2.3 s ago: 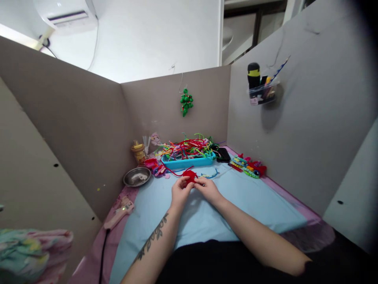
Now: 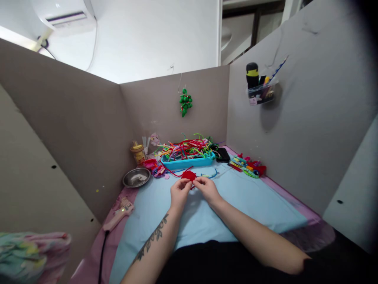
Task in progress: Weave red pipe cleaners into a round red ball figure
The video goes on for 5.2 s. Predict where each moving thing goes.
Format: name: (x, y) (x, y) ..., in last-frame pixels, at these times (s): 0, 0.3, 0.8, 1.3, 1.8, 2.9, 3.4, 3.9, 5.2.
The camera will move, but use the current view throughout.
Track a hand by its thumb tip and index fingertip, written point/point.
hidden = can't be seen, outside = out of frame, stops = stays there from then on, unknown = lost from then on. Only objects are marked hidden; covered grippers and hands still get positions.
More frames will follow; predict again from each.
left hand: (192, 182)/(190, 181) (192, 183)/(191, 182) (188, 181)/(188, 179) (187, 182)/(187, 179) (192, 186)/(183, 171) (190, 181)/(189, 176) (193, 185)/(191, 180) stops
right hand: (194, 181)/(194, 183) (193, 182)/(197, 186) (196, 177)/(195, 182) (193, 185)/(190, 186) (193, 183)/(192, 187) (194, 180)/(194, 185) (197, 179)/(195, 183) (198, 178)/(199, 178) (198, 177)/(202, 177)

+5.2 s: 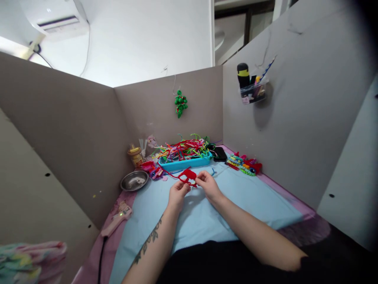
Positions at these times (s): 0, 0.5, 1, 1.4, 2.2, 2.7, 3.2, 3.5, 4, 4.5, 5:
right hand: (195, 178)/(199, 178) (194, 179)/(198, 180) (195, 180)/(198, 181) (196, 178)/(199, 180) (195, 182)/(197, 183) (195, 182)/(196, 182) stops

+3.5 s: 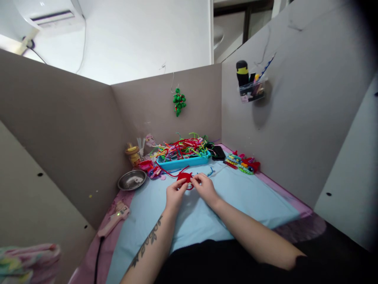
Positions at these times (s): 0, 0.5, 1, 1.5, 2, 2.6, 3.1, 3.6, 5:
left hand: (187, 183)/(186, 179) (188, 184)/(187, 179) (189, 184)/(188, 180) (189, 184)/(188, 179) (182, 180)/(181, 176) (187, 183)/(188, 186) (189, 183)/(189, 182) (187, 182)/(188, 183) (188, 184)/(185, 190)

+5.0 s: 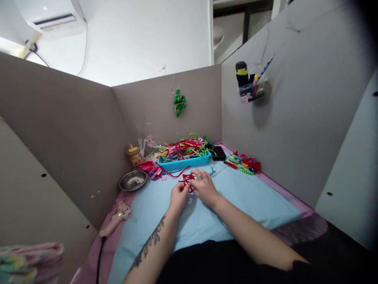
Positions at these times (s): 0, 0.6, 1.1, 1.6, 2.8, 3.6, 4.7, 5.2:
left hand: (189, 185)/(186, 191) (187, 186)/(189, 189) (187, 186)/(189, 189) (187, 186)/(190, 188) (191, 185)/(190, 187) (184, 181)/(182, 182) (187, 185)/(186, 182) (185, 185)/(186, 181)
right hand: (193, 184)/(190, 184) (193, 185)/(190, 187) (194, 185)/(191, 186) (193, 185)/(190, 187) (195, 183)/(192, 185) (195, 174)/(194, 176) (198, 174)/(195, 172) (195, 180)/(193, 174)

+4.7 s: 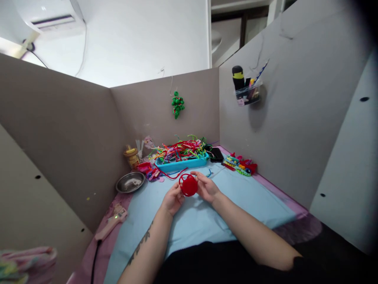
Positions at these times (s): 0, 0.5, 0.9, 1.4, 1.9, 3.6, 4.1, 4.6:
red woven pipe cleaner ball: (188, 185) (187, 185) (188, 186) (189, 187) (189, 186) (188, 200) (184, 191) (176, 181)
right hand: (196, 176)/(192, 174) (193, 181)/(190, 175) (195, 181)/(187, 176) (194, 182)/(192, 175) (195, 180)/(192, 175) (196, 193)/(188, 187) (195, 184)/(192, 179) (182, 179)/(181, 178)

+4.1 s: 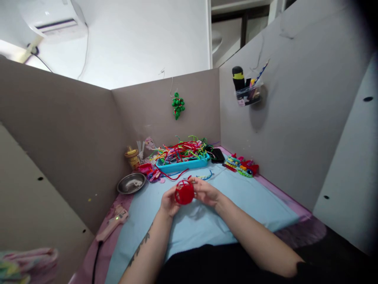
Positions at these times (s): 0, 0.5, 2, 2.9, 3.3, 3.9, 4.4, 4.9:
red woven pipe cleaner ball: (184, 192) (177, 182) (182, 186) (183, 187) (182, 190) (182, 190) (182, 187) (183, 186)
right hand: (196, 186)/(193, 180) (183, 180)/(182, 179) (184, 183)/(181, 184) (184, 183)/(183, 186) (183, 185)/(182, 187) stops

